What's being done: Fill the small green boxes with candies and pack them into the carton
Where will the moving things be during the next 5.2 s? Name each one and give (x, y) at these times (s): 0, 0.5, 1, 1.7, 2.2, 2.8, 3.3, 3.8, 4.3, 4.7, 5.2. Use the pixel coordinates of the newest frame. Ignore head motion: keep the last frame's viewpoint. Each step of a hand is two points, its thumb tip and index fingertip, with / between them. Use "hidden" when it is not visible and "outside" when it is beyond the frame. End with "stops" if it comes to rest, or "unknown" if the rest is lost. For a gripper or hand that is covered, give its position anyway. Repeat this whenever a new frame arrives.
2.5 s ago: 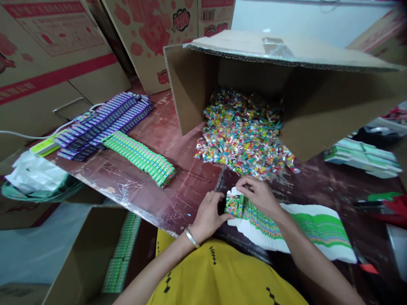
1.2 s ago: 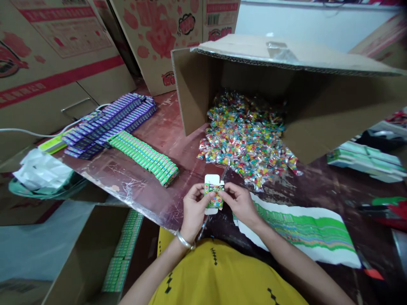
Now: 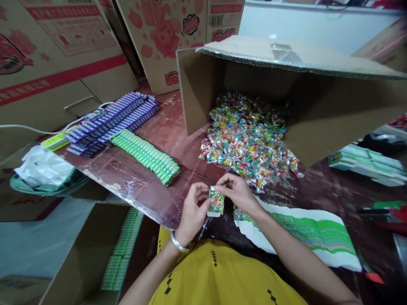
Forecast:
small green candy box: (216, 202) (217, 202) (212, 202) (208, 196) (207, 194) (214, 194) (213, 192) (214, 195) (214, 198) (215, 199) (209, 195)
wrapped colorful candy: hidden hidden hidden hidden (224, 164) (213, 179) hidden hidden hidden hidden hidden
left hand: (214, 198)/(208, 190) (214, 198)/(212, 181) (212, 196)/(210, 183) (208, 197)/(207, 190) (209, 195)/(208, 192) (216, 197)/(215, 192) (215, 195)/(213, 189) (214, 195)/(211, 185) (213, 194)/(203, 185) (213, 196)/(206, 187) (207, 192)/(203, 183)
right hand: (216, 188)/(219, 185) (219, 185)/(221, 189) (215, 217)/(207, 187) (233, 169)/(230, 162) (221, 167)/(223, 161) (213, 177)/(215, 176) (211, 179)/(213, 182) (217, 186)/(216, 184) (214, 185)/(217, 183) (213, 184)/(217, 186) (210, 211)/(207, 180)

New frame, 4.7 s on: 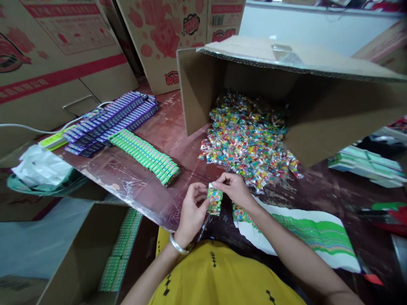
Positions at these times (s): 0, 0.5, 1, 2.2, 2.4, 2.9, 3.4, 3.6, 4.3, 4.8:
small green candy box: (215, 200) (209, 196) (179, 180) (175, 180) stops
small green candy box: hidden hidden hidden (233, 209) (223, 200) (220, 209) (208, 215) (201, 208) (194, 218) (200, 213)
left hand: (213, 197)/(206, 188) (207, 193)/(203, 184) (180, 183)/(178, 181) (233, 215)/(227, 210) (225, 203)/(226, 192) (227, 221)/(231, 199) (216, 211)/(220, 208) (206, 202)/(208, 197) (204, 210)/(202, 193) (212, 208)/(204, 191)
right hand: (213, 185)/(216, 187) (210, 212)/(206, 181) (214, 201)/(211, 177) (237, 188)/(236, 190) (237, 187)/(232, 175) (228, 210)/(228, 212) (223, 211)/(221, 205) (216, 201)/(222, 189) (203, 197)/(209, 192) (211, 194)/(218, 191)

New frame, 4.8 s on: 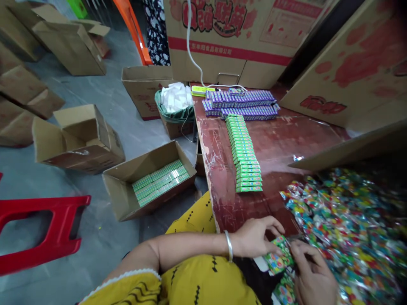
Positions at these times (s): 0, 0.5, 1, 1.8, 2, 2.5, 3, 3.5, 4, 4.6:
small green candy box: (279, 255) (293, 266) (291, 269) (289, 250) (290, 257) (290, 270) (289, 266) (293, 264) (298, 263) (298, 268)
left hand: (290, 264)/(285, 235) (292, 265)/(307, 249) (297, 267)/(307, 254) (289, 256)/(288, 239) (285, 255)/(285, 248) (284, 279)/(289, 259) (288, 277)/(287, 256) (292, 274)/(293, 254) (301, 276)/(308, 250) (301, 273)/(301, 248)
right hand: (294, 248)/(297, 251) (306, 255)/(305, 263) (310, 258)/(305, 269) (357, 293)/(371, 299) unknown

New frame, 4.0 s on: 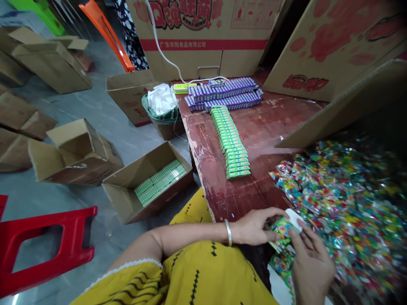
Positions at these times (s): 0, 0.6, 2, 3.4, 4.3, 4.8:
small green candy box: (284, 232) (283, 237) (275, 228) (244, 179) stops
small green candy box: (280, 264) (280, 264) (280, 264) (286, 257) (295, 247) (291, 235)
left hand: (285, 242)/(291, 219) (286, 240)/(286, 219) (280, 231)/(285, 217) (281, 272)/(289, 243) (308, 252)/(311, 255) (305, 240)/(307, 245)
right hand: (293, 231)/(300, 225) (296, 226)/(298, 230) (284, 238)/(288, 223) (306, 249)/(300, 240) (323, 248)/(335, 232) (307, 250)/(317, 228)

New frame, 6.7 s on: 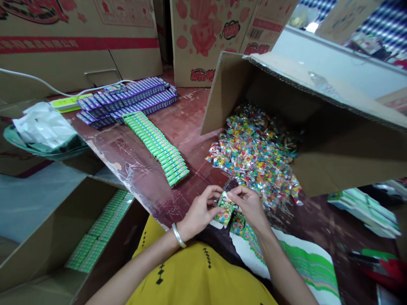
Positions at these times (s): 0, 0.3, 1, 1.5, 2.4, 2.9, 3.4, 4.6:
small green candy box: (224, 210) (222, 210) (217, 201) (214, 195) (223, 203) (226, 205) (223, 202) (221, 202)
left hand: (226, 211)/(223, 192) (224, 207)/(225, 190) (217, 195)/(209, 190) (218, 201)/(216, 193) (221, 206)/(224, 200) (225, 209)/(227, 202) (225, 205)/(223, 190) (222, 202)/(222, 190)
right hand: (228, 193)/(231, 196) (228, 196)/(229, 199) (259, 191)/(263, 193) (262, 201)/(254, 194) (244, 197)/(239, 197) (234, 192)/(233, 192) (229, 198)/(228, 189) (222, 207)/(222, 191)

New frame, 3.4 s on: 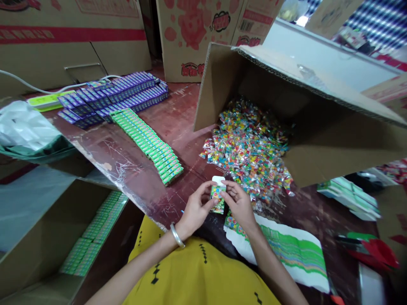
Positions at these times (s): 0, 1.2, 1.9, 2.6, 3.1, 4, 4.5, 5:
small green candy box: (218, 197) (215, 197) (183, 179) (178, 179) stops
left hand: (220, 199)/(217, 185) (216, 197)/(216, 185) (185, 182)/(183, 179) (233, 233)/(232, 204) (231, 215)/(225, 208) (230, 240)/(226, 214) (230, 238)/(226, 214) (236, 222)/(230, 220)
right hand: (223, 193)/(222, 184) (216, 202)/(216, 186) (217, 200)/(220, 176) (241, 204)/(238, 198) (244, 197)/(241, 198) (237, 206)/(234, 205) (243, 210)/(239, 208) (244, 210)/(242, 212)

